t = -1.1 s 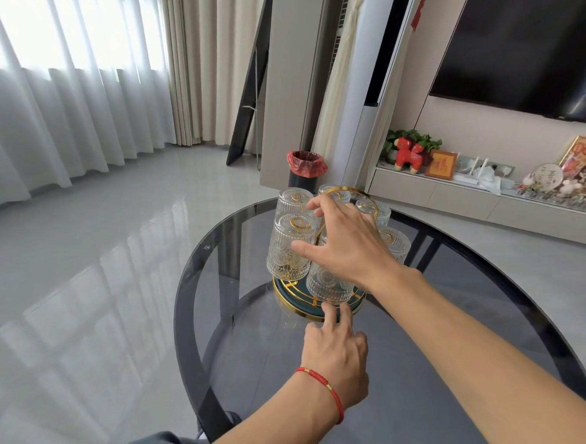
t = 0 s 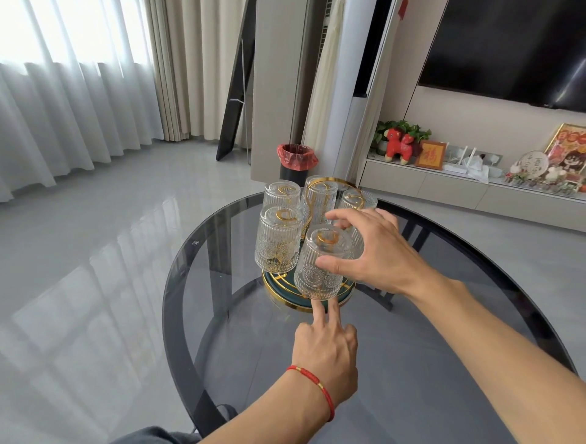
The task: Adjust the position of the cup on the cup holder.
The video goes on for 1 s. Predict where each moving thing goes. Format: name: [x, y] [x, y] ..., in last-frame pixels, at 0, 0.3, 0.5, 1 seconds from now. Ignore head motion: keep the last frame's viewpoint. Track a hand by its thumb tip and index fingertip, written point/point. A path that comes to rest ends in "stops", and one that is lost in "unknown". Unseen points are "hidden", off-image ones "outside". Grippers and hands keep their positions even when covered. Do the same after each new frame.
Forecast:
right hand: [318, 257]/[328, 212] [317, 257]/[325, 218] [319, 258]/[326, 217] [336, 263]/[343, 216]

